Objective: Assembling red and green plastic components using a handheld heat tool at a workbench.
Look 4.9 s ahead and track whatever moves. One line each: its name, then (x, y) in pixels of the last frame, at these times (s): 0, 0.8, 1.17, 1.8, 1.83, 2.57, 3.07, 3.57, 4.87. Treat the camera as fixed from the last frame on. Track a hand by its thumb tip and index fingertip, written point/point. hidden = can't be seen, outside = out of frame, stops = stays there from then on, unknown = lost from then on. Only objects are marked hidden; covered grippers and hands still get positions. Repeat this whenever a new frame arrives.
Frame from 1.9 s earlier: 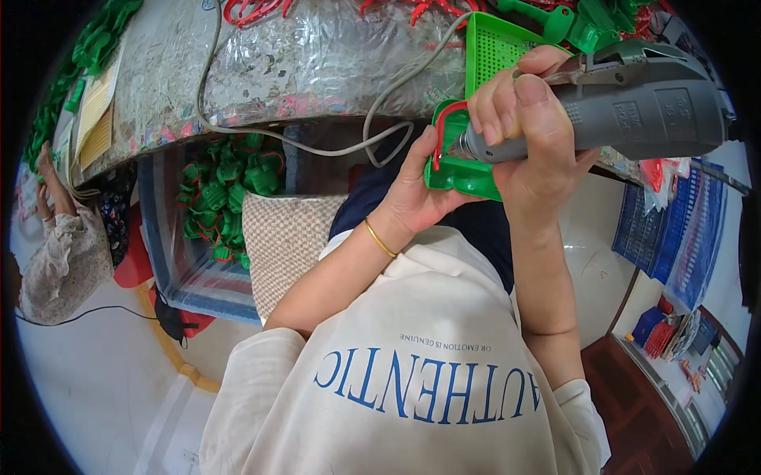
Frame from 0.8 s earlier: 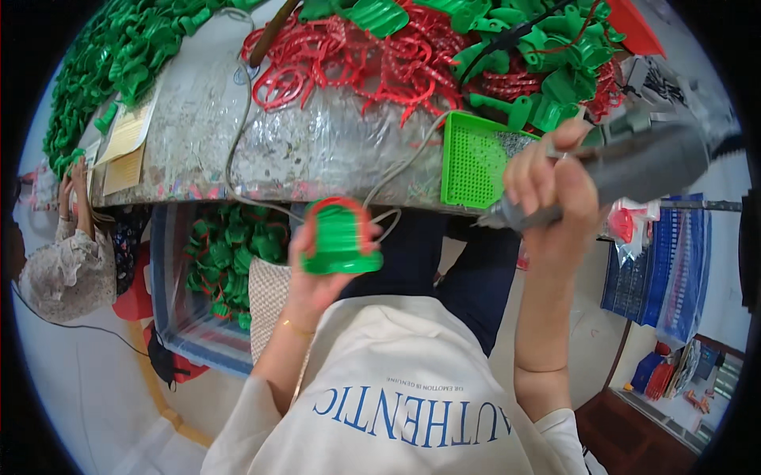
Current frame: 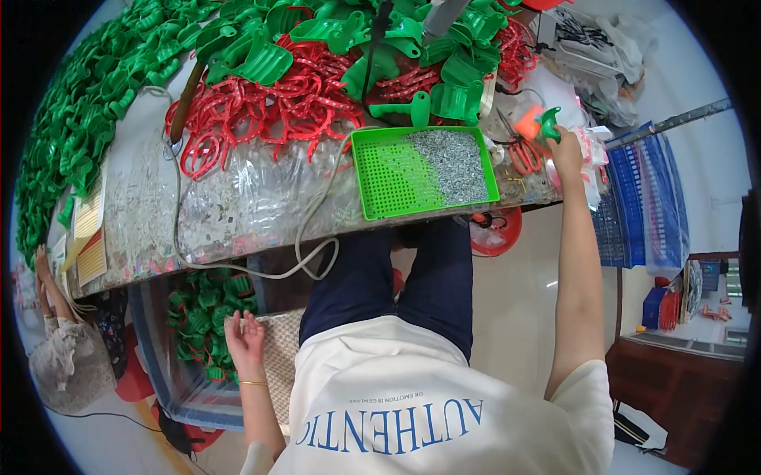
green plastic jaw shell: (548, 123) (395, 225) (318, 276) (307, 275) (308, 275) (335, 257) (359, 250) stops
red U-shaped teeth strip: hidden hidden hidden (310, 127) (309, 129) (326, 214) (358, 213) (370, 211) (360, 219)
left hand: (229, 321)/(234, 312) (301, 276)/(347, 269) (281, 263)/(331, 244) (269, 267)/(326, 251) (269, 268)/(326, 250) (292, 241)/(354, 224) (338, 255)/(351, 213) (343, 262)/(348, 211) (375, 268)/(351, 213)
right hand: (554, 138)/(561, 129) (453, 255)/(447, 239) (372, 300)/(354, 294) (330, 120)/(324, 111) (327, 119)/(321, 110) (333, 216)/(334, 202) (385, 225)/(385, 216) (387, 223)/(386, 219) (385, 228)/(386, 222)

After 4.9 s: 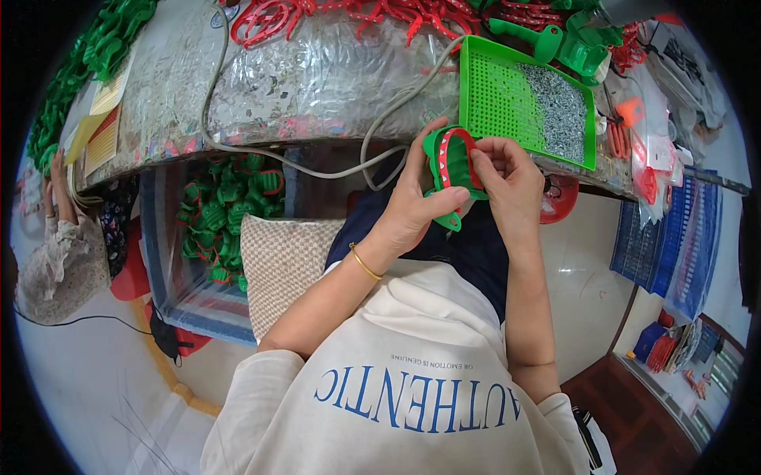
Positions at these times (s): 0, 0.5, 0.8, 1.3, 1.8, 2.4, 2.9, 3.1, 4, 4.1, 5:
gray electric screwdriver: (630, 8) (629, 3) outside outside (733, 165) hidden (617, 128) (606, 125) (626, 131) (628, 134) (624, 145)
green plastic jaw shell: (451, 170) (451, 179) (461, 179) (503, 194) (500, 192) (494, 194) (487, 195) (486, 194) (483, 192) (482, 191) (487, 198)
red U-shaped teeth strip: (453, 133) (451, 135) (463, 135) (511, 154) (506, 154) (500, 157) (493, 160) (492, 159) (487, 156) (486, 155) (491, 160)
left hand: (468, 194)/(442, 123) (427, 170)/(452, 130) (430, 168)/(466, 128) (485, 180)/(507, 148) (485, 176)/(508, 159) (480, 175)/(503, 158) (467, 173)/(504, 182) unknown
right hand: (477, 153)/(478, 147) (482, 164)/(489, 148) (494, 168)/(500, 146) (629, 9)/(638, 1) (733, 245)/(727, 179) (717, 155)/(674, 80) (569, 100)/(575, 91) (557, 98)/(564, 90) (580, 100)/(584, 84) (580, 104)/(583, 88) (569, 110)/(573, 98)

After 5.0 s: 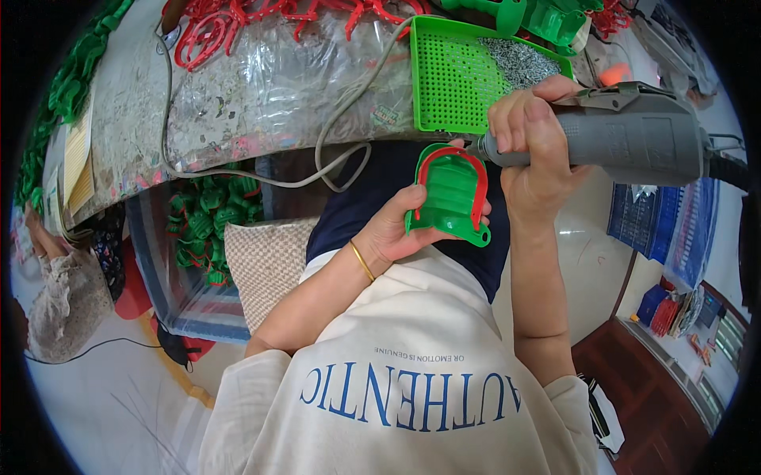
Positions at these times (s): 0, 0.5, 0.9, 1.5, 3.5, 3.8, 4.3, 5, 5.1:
gray electric screwdriver: (601, 137) (638, 133) (590, 99) (577, 98) (619, 212) (596, 95) (579, 89) (587, 140) (575, 147)
green plastic jaw shell: (449, 194) (442, 194) (441, 190) (441, 189) (439, 191) (440, 199) (437, 193) stops
red U-shaped teeth strip: (452, 152) (445, 153) (445, 149) (445, 149) (439, 153) (444, 158) (441, 151) (436, 146) (430, 147)
left hand: (421, 182)/(469, 164) (424, 190)/(453, 146) (415, 183)/(451, 144) (416, 180)/(451, 145) (420, 186)/(451, 161) (416, 193)/(451, 152) (405, 182)/(449, 151) (398, 167)/(456, 162) (397, 169)/(449, 162)
right hand: (528, 99)/(533, 82) (591, 93)/(584, 52) (540, 73)/(545, 60) (524, 73)/(531, 64) (566, 200)/(572, 158) (545, 67)/(555, 56) (527, 68)/(534, 59) (511, 128)/(507, 79) (475, 140)/(472, 97)

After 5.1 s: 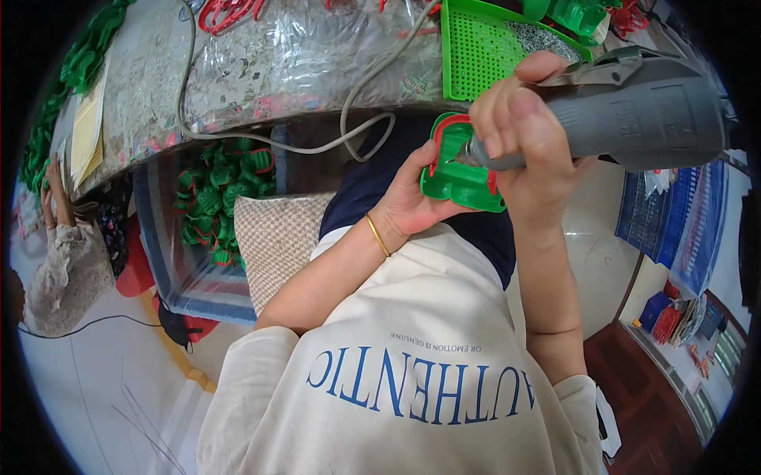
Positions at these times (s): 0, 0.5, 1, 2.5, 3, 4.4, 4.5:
gray electric screwdriver: (604, 119) (589, 125) (579, 148) hidden hidden hidden hidden
green plastic jaw shell: hidden hidden hidden outside outside (366, 128) (372, 123)
right hand: (518, 94)/(514, 56) (496, 101)/(496, 71) (480, 117)/(484, 86) (633, 55)/(647, 31) (514, 119)/(523, 85) (449, 14)/(447, 4) outside

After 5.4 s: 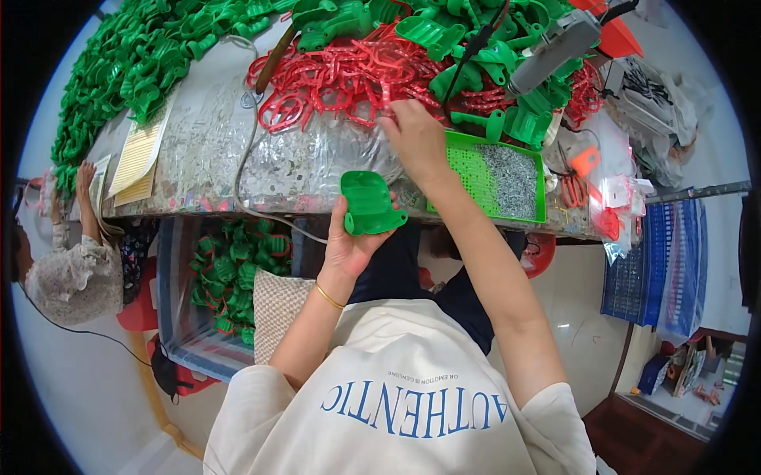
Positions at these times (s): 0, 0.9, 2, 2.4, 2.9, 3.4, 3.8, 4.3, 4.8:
gray electric screwdriver: (552, 55) (552, 55) (552, 55) (552, 55) (552, 55) (525, 69) (574, 107) (540, 114) (504, 120)
green plastic jaw shell: (370, 203) (416, 205) (429, 215) (432, 218) (424, 227) (426, 236) (433, 229) (439, 223) (436, 222)
red U-shaped teeth strip: (388, 101) (412, 178) (438, 181) (434, 187) (424, 191) (431, 201) (436, 193) (441, 187) (439, 187)
left hand: (339, 195)/(377, 185) (380, 193)/(424, 182) (417, 225)/(420, 180) (430, 235)/(420, 184) (404, 224)/(427, 201) (403, 224)/(446, 220) (408, 213)/(453, 215) (415, 207)/(458, 211) (414, 205)/(455, 209)
right hand: (384, 118)/(397, 111) (447, 193)/(450, 183) (453, 210)/(453, 207) (453, 214)/(455, 212) (450, 225)/(455, 217) (555, 61)/(570, 47) (585, 147)/(540, 105) (496, 105)/(503, 99) (468, 113)/(474, 110)

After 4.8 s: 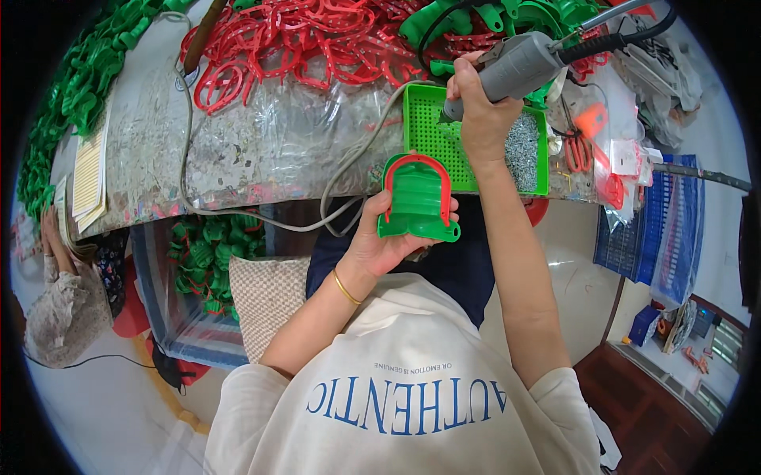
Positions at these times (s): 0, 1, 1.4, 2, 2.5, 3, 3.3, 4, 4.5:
gray electric screwdriver: (505, 75) (497, 78) (527, 89) (510, 108) (543, 96) (514, 77) (509, 80) (560, 133) (556, 167)
green plastic jaw shell: (417, 199) (413, 193) (412, 192) (414, 197) (409, 192) (406, 183) (405, 183) (409, 181) (415, 185)
red U-shaped teeth strip: (419, 159) (413, 155) (411, 154) (413, 157) (408, 151) (405, 142) (405, 141) (408, 139) (414, 141)
left hand: (387, 188)/(440, 183) (381, 183)/(434, 178) (381, 181)/(434, 177) (384, 184)/(436, 181) (378, 176)/(429, 176) (369, 167)/(426, 164) (368, 167)/(425, 164) (378, 167)/(429, 162) (383, 172)/(429, 163)
right hand: (456, 64)/(463, 60) (454, 66)/(464, 61) (480, 66)/(484, 58) (456, 85)/(461, 90) (520, 72)/(519, 56) (467, 69)/(474, 62) (463, 71)/(471, 64) (540, 97)/(532, 79) (502, 126)/(497, 115)

